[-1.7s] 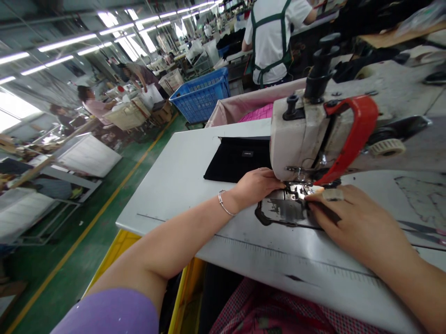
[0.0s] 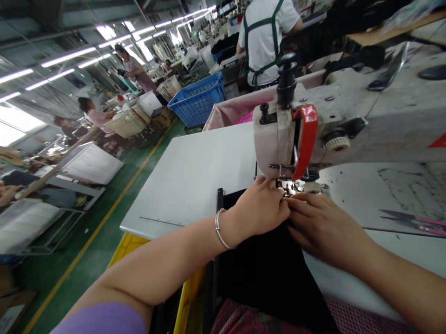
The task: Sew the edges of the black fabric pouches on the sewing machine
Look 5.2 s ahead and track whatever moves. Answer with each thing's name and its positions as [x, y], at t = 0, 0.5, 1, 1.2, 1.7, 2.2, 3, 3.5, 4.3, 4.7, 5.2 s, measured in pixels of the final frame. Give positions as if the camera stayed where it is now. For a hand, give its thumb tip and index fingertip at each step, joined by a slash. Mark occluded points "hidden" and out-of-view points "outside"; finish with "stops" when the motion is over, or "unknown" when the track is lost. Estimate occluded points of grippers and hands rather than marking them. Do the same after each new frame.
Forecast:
black fabric pouch with small label: [268, 264] [258, 239] [258, 242] [259, 243] [258, 240] [258, 242] [252, 226] [252, 201] [252, 172] [253, 159] [251, 158]
left hand: [285, 203]/[282, 203] [278, 305]/[297, 258] [291, 316]/[306, 298] [296, 327]/[308, 318] [293, 326]/[301, 318] [295, 332]/[303, 330] [284, 292]/[293, 278] [278, 267]/[286, 262] [273, 211]/[282, 212] [269, 192]/[279, 194] [268, 186]/[277, 188]
right hand: [290, 225]/[281, 216] [306, 310]/[279, 290] [298, 312]/[296, 321] [299, 328]/outside outside outside/[307, 328] [315, 325]/[292, 311] [306, 280]/[289, 269] [292, 227]/[284, 213] [288, 211]/[284, 195] [289, 209]/[283, 196]

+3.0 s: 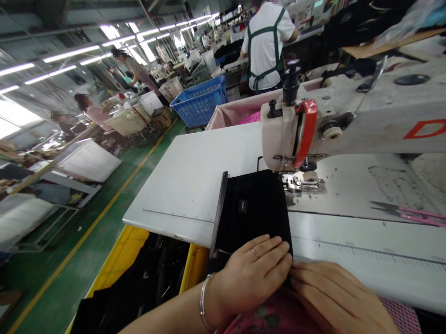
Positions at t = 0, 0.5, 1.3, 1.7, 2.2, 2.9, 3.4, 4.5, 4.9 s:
black fabric pouch with small label: [255, 215] [255, 193] [255, 167] [255, 156] [254, 154] [236, 203] [252, 226] [252, 214] [247, 203]
left hand: [284, 273]/[292, 261] [279, 251]/[286, 247] [274, 202]/[282, 204] [270, 186]/[279, 188] [270, 181]/[278, 183] [272, 198]/[274, 193] [272, 208]/[285, 196] [285, 210]/[285, 210] [295, 236]/[292, 217]
right hand: [312, 297]/[291, 289] [304, 261]/[288, 253] [292, 217]/[284, 205] [288, 203]/[284, 189] [288, 201]/[284, 190] [304, 192]/[302, 191] [297, 206]/[287, 203] [313, 231]/[287, 223] [311, 228]/[305, 236]

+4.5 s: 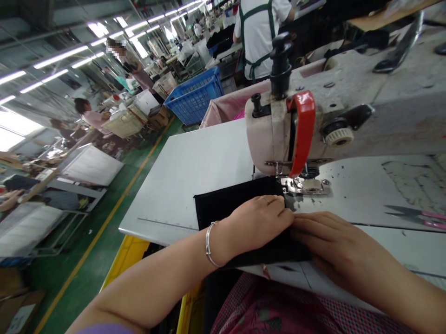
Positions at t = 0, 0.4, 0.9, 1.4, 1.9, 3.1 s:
black fabric pouch with small label: [247, 223] [242, 212] [240, 202] [240, 180] [242, 168] [239, 170]
left hand: [284, 219]/[285, 217] [295, 252]/[292, 227] [288, 245]/[290, 225] [279, 209]/[283, 199] [270, 199]/[272, 196] [277, 189]/[278, 188]
right hand: [317, 243]/[287, 234] [314, 240]/[308, 249] [308, 234]/[285, 219] [302, 210]/[283, 195] [305, 200]/[310, 202] [294, 198]/[288, 191]

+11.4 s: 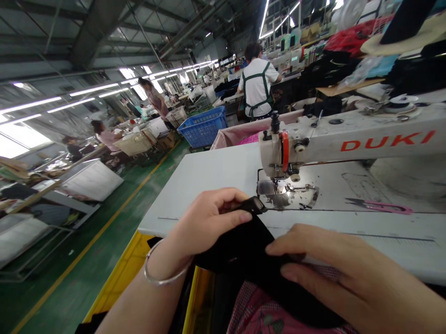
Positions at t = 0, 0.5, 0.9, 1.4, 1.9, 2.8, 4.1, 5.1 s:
black fabric pouch with small label: [258, 258] [240, 205] [251, 212] [251, 209] [251, 209] [250, 199] [249, 202] [249, 196]
left hand: [256, 216]/[257, 213] [267, 183]/[264, 178] [274, 195]/[279, 192] [274, 195]/[279, 192] [274, 194]/[279, 191] [270, 212]/[279, 203] [278, 230]/[286, 203] [278, 220]/[287, 210]
right hand: [288, 262]/[274, 258] [275, 203]/[265, 202] [289, 208]/[276, 204] [288, 207]/[275, 204] [288, 208]/[275, 205] [294, 210]/[291, 210] [299, 233]/[286, 234] [298, 232]/[287, 231]

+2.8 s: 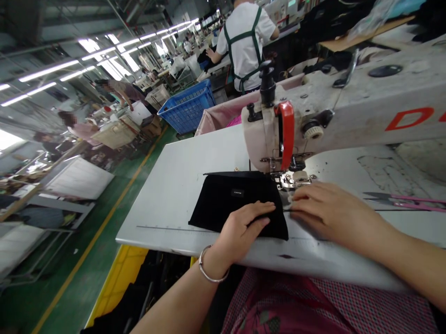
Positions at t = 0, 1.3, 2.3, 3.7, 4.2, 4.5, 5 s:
black fabric pouch with small label: [238, 203] [238, 204] [238, 196] [235, 176] [233, 162] stops
left hand: [264, 220]/[276, 207] [276, 238]/[285, 202] [276, 226]/[286, 211] [270, 204]/[279, 205] [268, 183]/[273, 184] [267, 181]/[272, 181] [260, 182]/[271, 180]
right hand: [295, 212]/[291, 210] [304, 246]/[286, 246] [301, 244]/[287, 243] [289, 211]/[279, 203] [284, 201]/[278, 186] [285, 201]/[279, 188] [299, 193]/[296, 189]

